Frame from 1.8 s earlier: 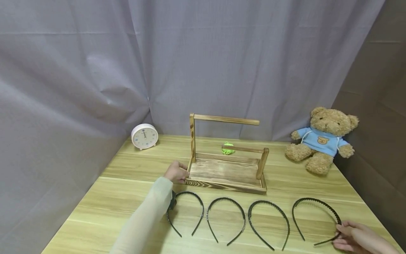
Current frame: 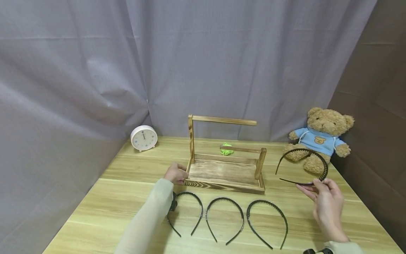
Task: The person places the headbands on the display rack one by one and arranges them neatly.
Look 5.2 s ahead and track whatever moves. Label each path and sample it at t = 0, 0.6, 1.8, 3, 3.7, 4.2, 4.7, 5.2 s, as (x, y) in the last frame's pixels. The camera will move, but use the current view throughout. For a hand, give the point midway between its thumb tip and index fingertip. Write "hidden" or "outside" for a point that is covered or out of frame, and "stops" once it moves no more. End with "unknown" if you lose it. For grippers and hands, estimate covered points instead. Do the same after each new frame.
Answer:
black toothed headband: (312, 151) (301, 140) (281, 120) (256, 115) (245, 115) (234, 114) (225, 116) (215, 116)
right hand: (321, 180) (308, 168) (283, 143) (259, 137) (248, 137) (237, 136) (229, 137) (220, 136)

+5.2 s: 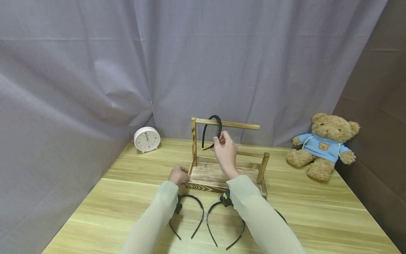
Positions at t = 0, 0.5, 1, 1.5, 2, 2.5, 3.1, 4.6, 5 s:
black toothed headband: (218, 119) (207, 120) (203, 122) stops
black toothed headband: (280, 214) (280, 214) (280, 214) (280, 214) (280, 214) (280, 214) (280, 214) (280, 214) (258, 204)
right hand: (223, 139) (214, 140) (208, 142) (211, 152) (214, 159) (222, 167) (232, 181) (284, 212) (291, 228)

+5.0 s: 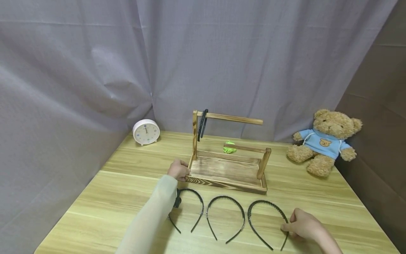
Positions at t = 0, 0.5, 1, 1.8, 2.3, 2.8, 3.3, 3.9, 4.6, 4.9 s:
black toothed headband: (265, 202) (268, 201) (269, 200) (277, 179) (290, 168) (294, 159) (296, 151) (293, 141) (291, 133) (292, 131)
right hand: (291, 223) (292, 224) (291, 220) (292, 203) (299, 196) (300, 189) (298, 180) (293, 170) (289, 161) (288, 158)

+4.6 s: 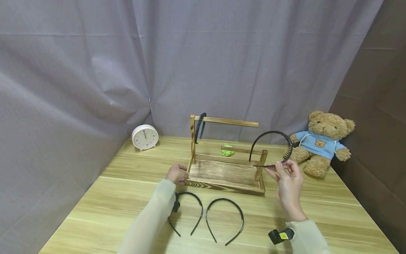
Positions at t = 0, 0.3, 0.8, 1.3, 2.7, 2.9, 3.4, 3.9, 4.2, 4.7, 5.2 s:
black toothed headband: (281, 133) (281, 131) (280, 127) (276, 123) (259, 119) (257, 119) (252, 119) (246, 119) (240, 119) (233, 119) (227, 120)
right hand: (284, 162) (284, 159) (282, 154) (277, 148) (259, 142) (257, 142) (250, 141) (244, 141) (240, 142) (233, 141) (227, 142)

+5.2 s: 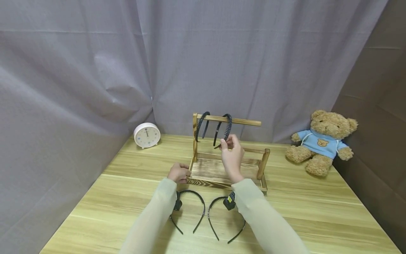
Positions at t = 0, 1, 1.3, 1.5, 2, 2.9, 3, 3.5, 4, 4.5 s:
black toothed headband: (229, 119) (219, 120) (216, 121) stops
right hand: (229, 140) (220, 139) (219, 138) (217, 138) (216, 136) (221, 144) (222, 145) (224, 155) (228, 162) (234, 173)

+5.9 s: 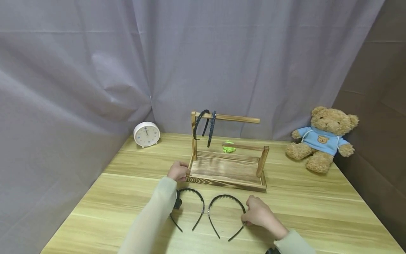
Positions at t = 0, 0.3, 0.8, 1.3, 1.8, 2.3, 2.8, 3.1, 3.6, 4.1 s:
black toothed headband: (226, 195) (227, 195) (228, 191) (227, 183) (229, 172) (229, 165) (228, 158) (229, 155) (230, 147) (228, 144)
right hand: (251, 211) (252, 209) (250, 206) (247, 200) (248, 192) (246, 186) (244, 180) (243, 176) (242, 168) (240, 164)

